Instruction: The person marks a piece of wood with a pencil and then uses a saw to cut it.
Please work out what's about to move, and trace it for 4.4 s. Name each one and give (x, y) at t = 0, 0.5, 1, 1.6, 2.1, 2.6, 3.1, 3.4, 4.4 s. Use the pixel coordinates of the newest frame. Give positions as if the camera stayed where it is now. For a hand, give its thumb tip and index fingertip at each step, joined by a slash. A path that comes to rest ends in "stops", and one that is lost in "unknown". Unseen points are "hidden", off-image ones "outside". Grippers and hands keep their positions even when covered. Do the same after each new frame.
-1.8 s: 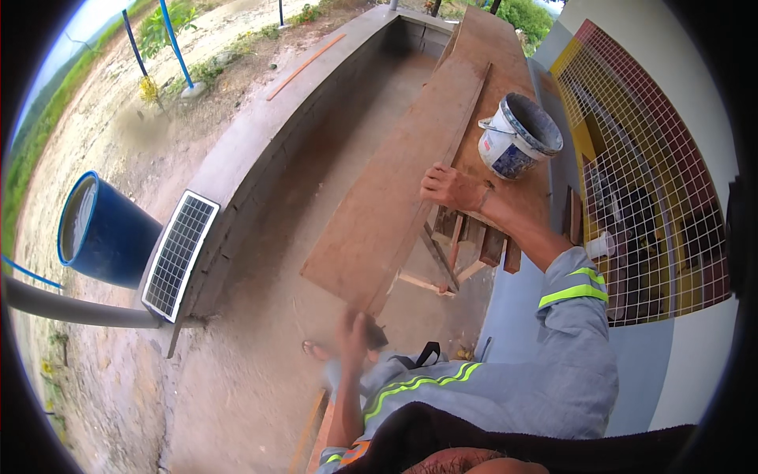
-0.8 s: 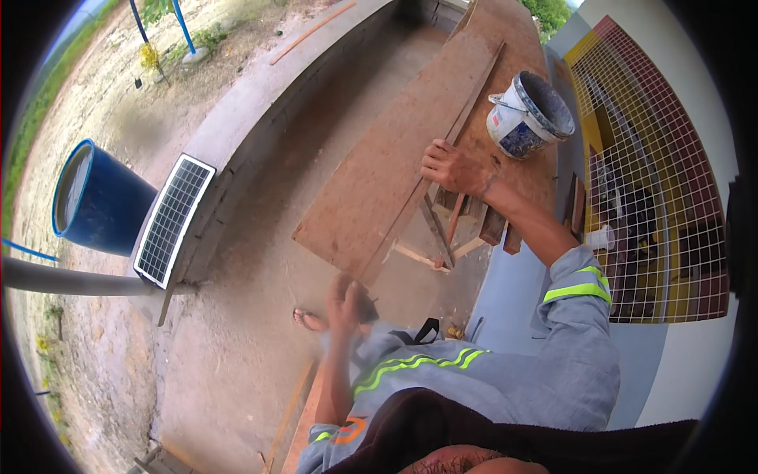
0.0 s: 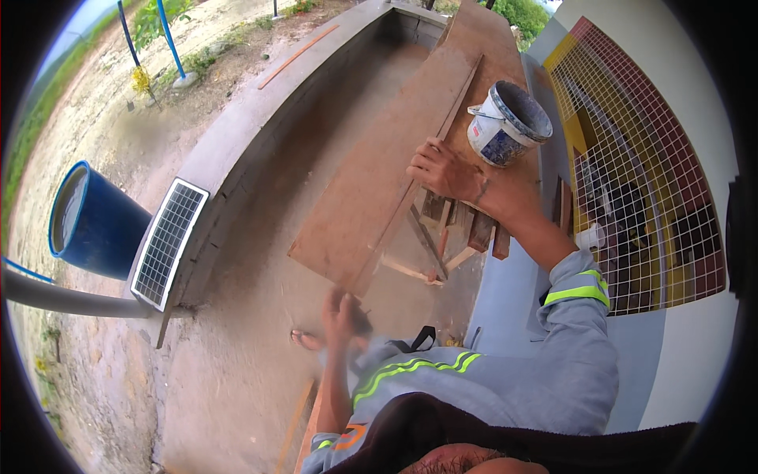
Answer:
black chalk line reel: (359, 322) (360, 321) (362, 323) (358, 324) (359, 323) (359, 324) (363, 319) (372, 304) (319, 289)
left hand: (347, 295)/(349, 293) (348, 295)/(350, 293) (351, 296)/(353, 294) (351, 295)/(353, 291) (350, 295)/(352, 290) (351, 299)/(353, 292) (362, 273)/(368, 276) (370, 245)/(381, 250) (317, 256)/(344, 275)
right hand: (423, 175)/(415, 170) (415, 193)/(412, 191) (425, 176)/(421, 170) (414, 193)/(410, 192) (410, 199)/(406, 196) (434, 169)/(431, 165) (405, 301)/(411, 281) (365, 324)/(388, 288) (335, 311)/(337, 307)

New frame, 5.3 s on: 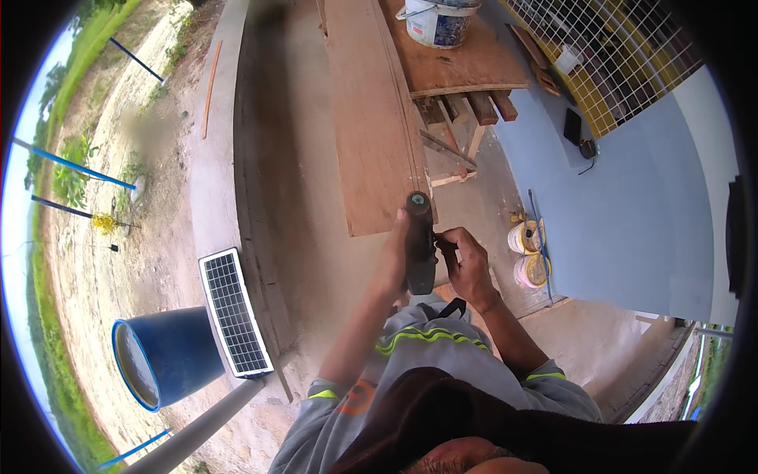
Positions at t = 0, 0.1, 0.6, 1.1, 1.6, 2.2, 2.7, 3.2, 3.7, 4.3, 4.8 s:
black chalk line reel: (419, 243) (413, 226) (356, 149) (319, 96) (282, 65) (286, 6) outside outside outside outside outside
left hand: (398, 211)/(429, 228) (392, 194)/(424, 212) (330, 118)/(367, 132) (308, 72)/(337, 91) (278, 45)/(301, 59) outside/(299, 4) outside outside outside outside outside
right hand: (445, 245)/(444, 239) (441, 243)/(438, 235) (383, 167)/(384, 158) (334, 105)/(333, 97) (299, 61)/(298, 54) (293, 6)/(293, 3) outside outside outside outside outside

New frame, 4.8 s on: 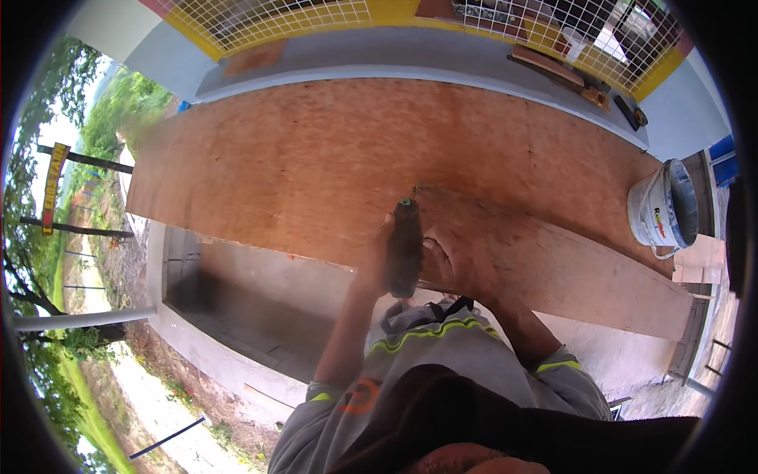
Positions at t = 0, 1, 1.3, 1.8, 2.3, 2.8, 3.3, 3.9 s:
black chalk line reel: (405, 248) (376, 211) (366, 209) (383, 210) (474, 283) (544, 335) (590, 370) (641, 365)
left hand: (388, 214)/(414, 223) (370, 170)/(402, 176) (358, 166)/(392, 163) (346, 160)/(375, 168) (538, 271)/(545, 263) (608, 361)/(608, 351) (639, 379)/(632, 385) (682, 365)/(683, 351)
right hand: (430, 242)/(432, 240) (435, 189)/(440, 182) (436, 180)/(444, 182) (414, 196)/(419, 168) (536, 334)/(539, 324) (574, 405)/(574, 405) (617, 409)/(619, 407) (670, 383)/(665, 379)

